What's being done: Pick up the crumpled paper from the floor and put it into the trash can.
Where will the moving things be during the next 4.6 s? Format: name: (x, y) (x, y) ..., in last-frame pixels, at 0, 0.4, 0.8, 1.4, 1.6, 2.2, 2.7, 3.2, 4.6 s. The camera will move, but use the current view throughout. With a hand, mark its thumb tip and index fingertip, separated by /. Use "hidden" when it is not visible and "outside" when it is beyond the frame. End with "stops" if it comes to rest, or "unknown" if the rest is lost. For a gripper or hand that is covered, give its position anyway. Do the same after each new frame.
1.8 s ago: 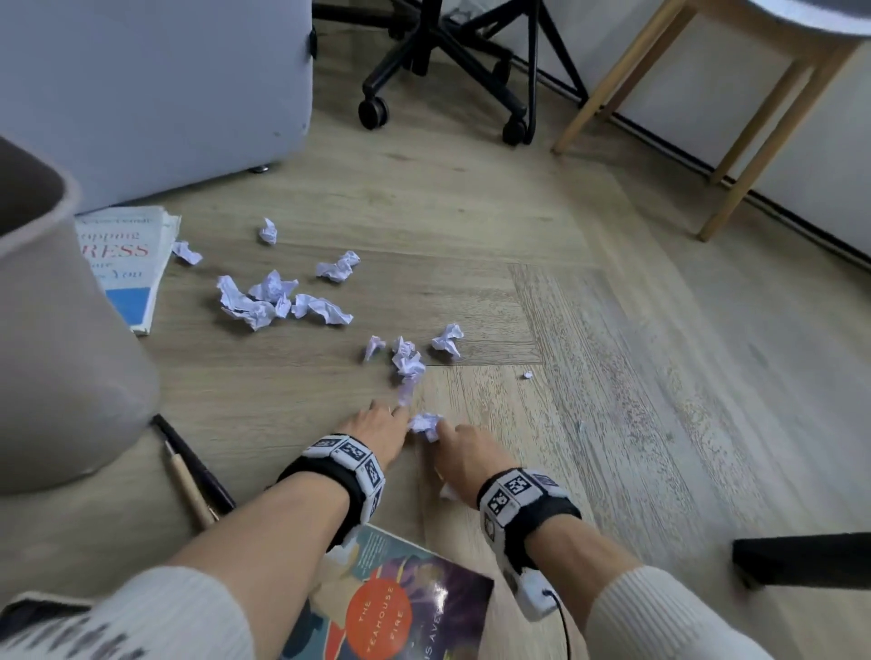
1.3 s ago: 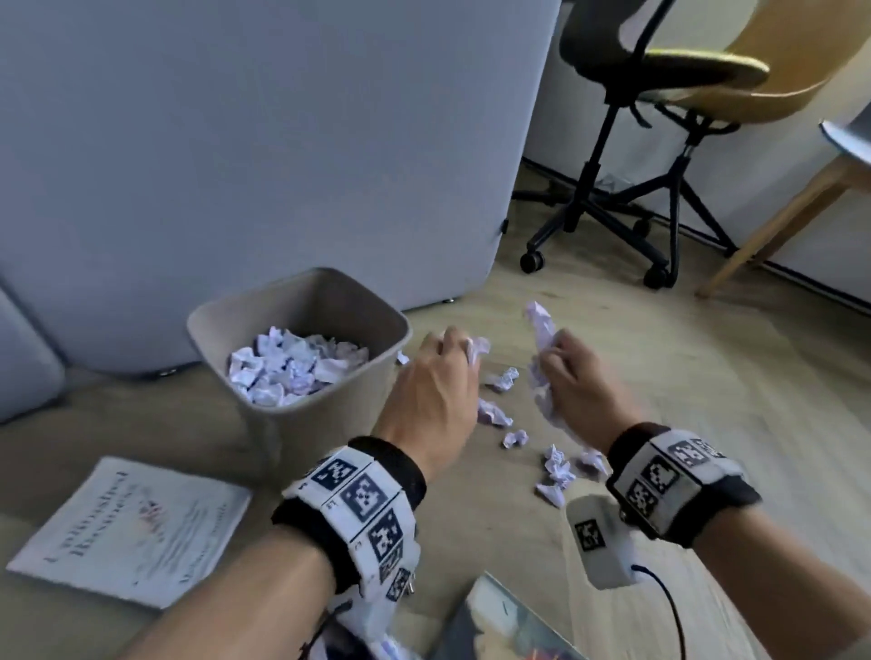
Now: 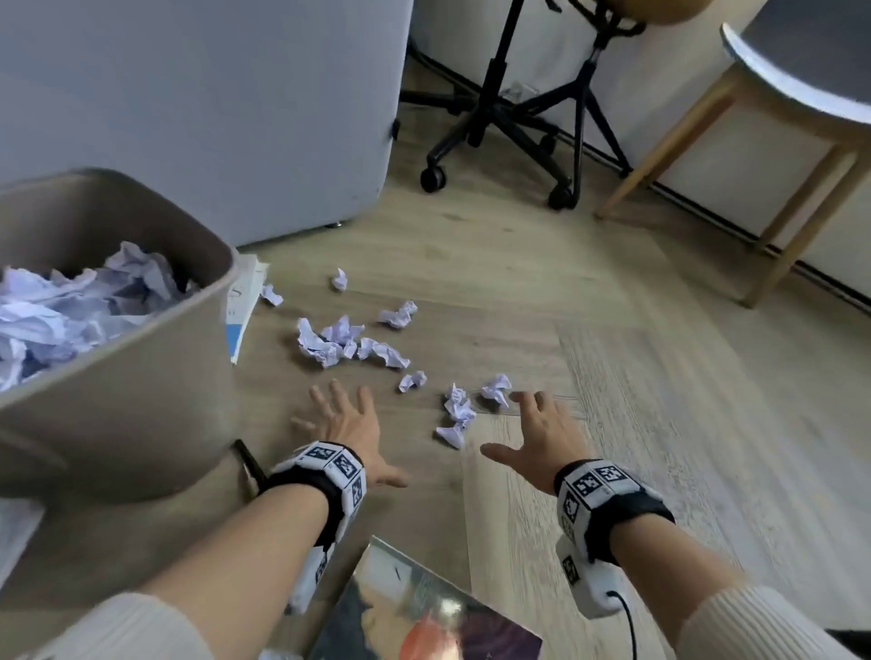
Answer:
bunch of crumpled paper balls: (457, 412) (459, 403) (451, 435) (513, 437) (533, 437) (591, 439) (647, 491) (514, 422) hidden
large crumpled paper clump: (329, 342) (329, 342) (329, 342) (329, 342) (329, 342) (329, 342) (329, 342) (329, 342) (402, 311)
left hand: (407, 483)/(356, 388) (410, 503)/(341, 388) (412, 499)/(339, 388) (415, 500)/(341, 388) (416, 501)/(342, 388) (416, 502)/(341, 389) (418, 503)/(343, 389) (414, 504)/(343, 389) (408, 364)/(403, 360)
right hand: (483, 447)/(510, 399) (430, 420)/(458, 374) (450, 430)/(452, 406) (568, 426)/(578, 436) (574, 432)/(580, 440) (586, 437)/(590, 445) (624, 481)/(641, 490) (512, 421)/(509, 416) (443, 414)/(452, 418)

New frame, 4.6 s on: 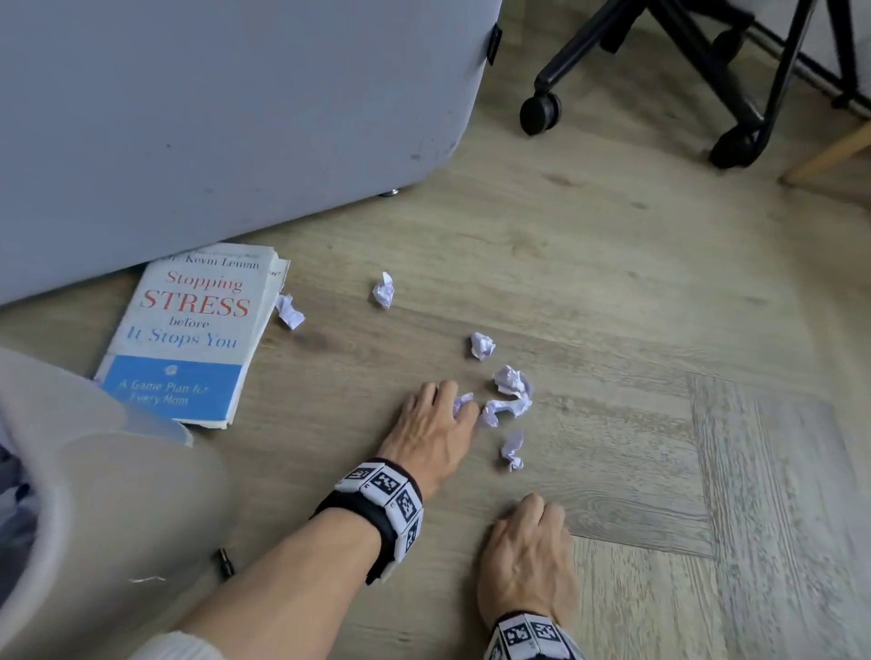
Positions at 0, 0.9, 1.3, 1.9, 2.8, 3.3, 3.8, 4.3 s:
bunch of crumpled paper balls: hidden hidden (496, 423) (499, 372) (543, 384) (596, 451) (675, 553) hidden
large crumpled paper clump: (460, 404) (347, 341) (374, 332) (380, 328) (479, 358) (453, 386) (473, 469) hidden
crumpled paper piece: (510, 385) (510, 385) (510, 385) (504, 368) hidden hidden hidden hidden
left hand: (462, 434)/(455, 433) (356, 356)/(341, 348) (381, 340)/(381, 343) (378, 313)/(388, 269) (514, 374)/(462, 340) (465, 396)/(454, 389) (448, 434)/(436, 449) unknown
right hand: (500, 521)/(513, 527) (515, 509)/(531, 514) (481, 435)/(488, 430) (479, 399)/(474, 370) (540, 365)/(540, 346) (496, 389)/(492, 387) (666, 552)/(664, 550) unknown

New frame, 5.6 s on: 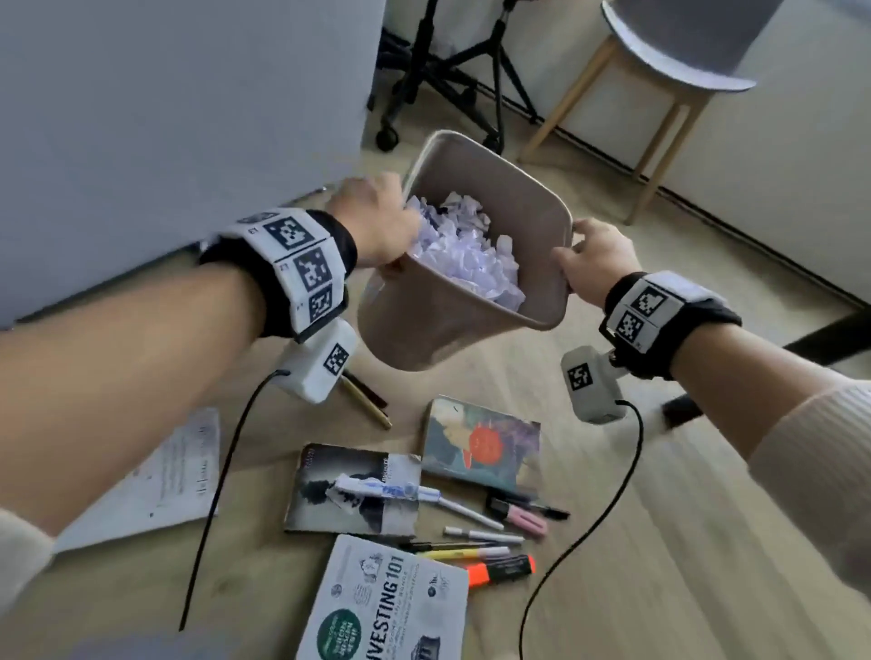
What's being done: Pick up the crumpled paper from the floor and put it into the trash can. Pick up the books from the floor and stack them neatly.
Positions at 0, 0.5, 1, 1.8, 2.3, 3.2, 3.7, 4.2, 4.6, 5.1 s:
taupe trash can: (465, 256) (723, 456) (743, 531) (637, 555) (637, 555) (637, 555) hidden hidden hidden hidden
colorful book with red circle: (482, 445) (482, 445) (482, 445) (476, 447) (489, 460) (481, 378) (367, 419) (230, 588) (225, 652) (248, 628)
Wuthering Heights book: (351, 490) (351, 490) (351, 490) (351, 490) (359, 487) (376, 437) (249, 490) (185, 646) outside outside
white and blue pen: (385, 489) (385, 489) (385, 489) (385, 489) (385, 489) (422, 449) (418, 473) stops
left hand: (412, 212)/(392, 222) (695, 425)/(676, 451) (748, 514)/(697, 547) (399, 459)/(373, 442) (312, 482)/(289, 476) (357, 454)/(323, 441) (154, 470)/(181, 479) outside outside outside
right hand: (557, 250)/(562, 240) (802, 443)/(827, 447) (819, 533)/(821, 538) (482, 465)/(488, 418) (489, 475)/(501, 438) (485, 373)/(495, 348) (370, 413)/(372, 388) (205, 612)/(182, 591) (320, 593)/(343, 513) (360, 624)/(371, 566)

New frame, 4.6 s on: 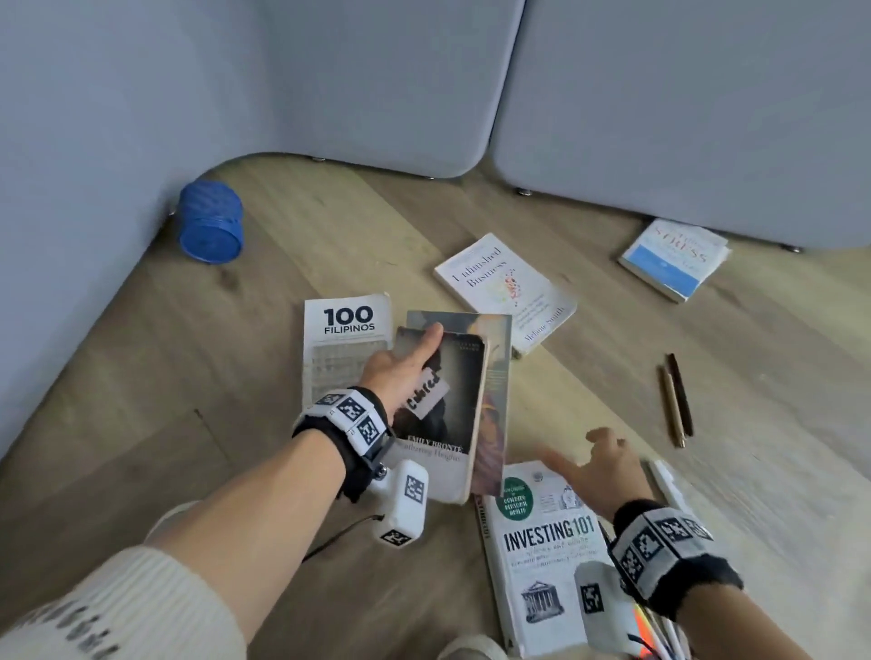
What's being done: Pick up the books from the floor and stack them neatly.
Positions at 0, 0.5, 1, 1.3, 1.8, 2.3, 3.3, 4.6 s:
colorful book with red circle: (493, 395) (491, 414) (456, 311) (462, 291) (607, 375) (544, 485) stops
Wuthering Heights book: (438, 415) (441, 418) (452, 388) (461, 375) (536, 370) (553, 427) stops
Investing 101 book: (544, 558) (545, 544) (533, 521) (557, 506) (624, 429) (614, 445) stops
Stopping Stress book: (675, 259) (675, 259) (675, 259) (675, 259) (675, 259) (675, 259) (642, 329) (679, 403)
Unfinished Business book: (506, 290) (506, 290) (506, 290) (506, 290) (506, 290) (506, 290) (503, 292) (504, 269)
left hand: (445, 315)/(426, 364) (456, 358)/(440, 376) (451, 322)/(426, 348) (455, 304)/(438, 330) (538, 290)/(553, 334) (531, 315)/(506, 289) (497, 329)/(490, 310) (488, 313)/(465, 289)
right hand: (538, 453)/(589, 441) (541, 502)/(571, 495) (533, 510)/(559, 497) (561, 470)/(577, 467) (625, 396)/(619, 409) (661, 359)/(652, 383) (643, 364)/(663, 386) (706, 433)/(715, 425)

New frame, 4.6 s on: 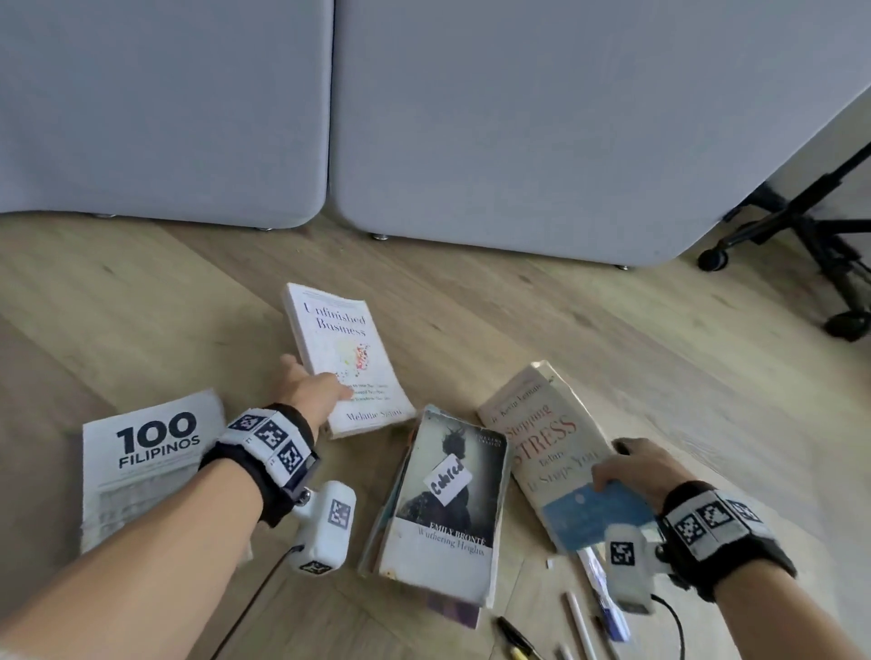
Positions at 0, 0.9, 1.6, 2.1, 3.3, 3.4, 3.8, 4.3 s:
colorful book with red circle: (446, 606) (446, 606) (446, 606) (437, 585) (341, 489) (303, 485) (266, 537) (354, 523)
Wuthering Heights book: (446, 506) (446, 506) (453, 489) (444, 477) (432, 463) (385, 477) (357, 483) (445, 483)
Investing 101 book: (505, 549) (505, 549) hidden hidden (264, 543) (224, 563) outside outside
Stopping Stress book: (561, 456) (631, 401) (323, 581) (298, 650) outside stops
Unfinished Business book: (347, 359) (456, 437) (259, 582) (238, 600) outside stops
100 Filipinos book: (150, 456) (150, 456) (150, 456) (150, 456) (167, 474) (161, 457) (172, 451) (253, 472)
left hand: (348, 395)/(318, 369) (400, 411)/(402, 343) (323, 479)/(311, 445) (307, 537)/(274, 479) (156, 478)/(114, 475) (135, 451)/(105, 452) (137, 442)/(99, 458) (218, 459)/(190, 455)
right hand: (590, 486)/(596, 474) (637, 407)/(636, 398) (448, 513)/(504, 524) (420, 517)/(441, 531) (416, 510)/(388, 504) (365, 522)/(352, 516) (330, 532)/(347, 508) (427, 541)/(417, 522)

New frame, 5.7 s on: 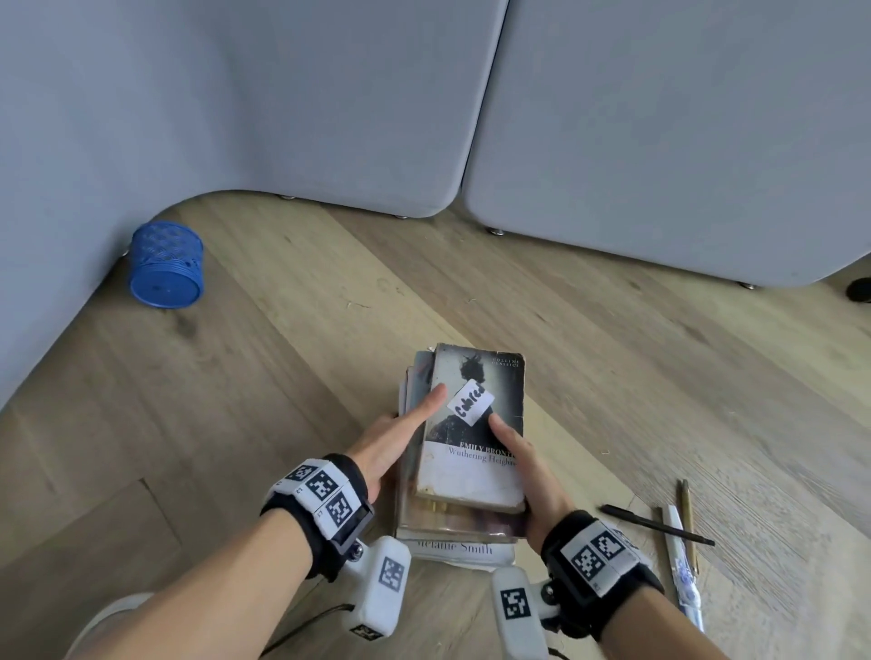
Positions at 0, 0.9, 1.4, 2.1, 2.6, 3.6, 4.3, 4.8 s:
colorful book with red circle: (456, 517) (450, 368) (491, 435) (494, 393) (494, 393) hidden hidden hidden
Wuthering Heights book: (472, 426) (522, 426) (474, 470) (474, 487) (474, 500) stops
Unfinished Business book: (456, 550) (514, 399) (539, 335) hidden hidden hidden hidden hidden
100 Filipinos book: (406, 395) (466, 402) (501, 407) hidden hidden hidden hidden hidden
left hand: (455, 379)/(434, 404) (508, 426)/(556, 333) (451, 486)/(455, 347) (486, 422)/(446, 434) (404, 370)/(396, 358) (589, 380)/(586, 383) outside (608, 366)/(570, 333)
right hand: (486, 418)/(472, 436) (551, 442)/(563, 358) (479, 497)/(521, 410) (590, 481)/(592, 487) (641, 552)/(636, 560) (693, 479)/(695, 469) outside (625, 497)/(639, 509)

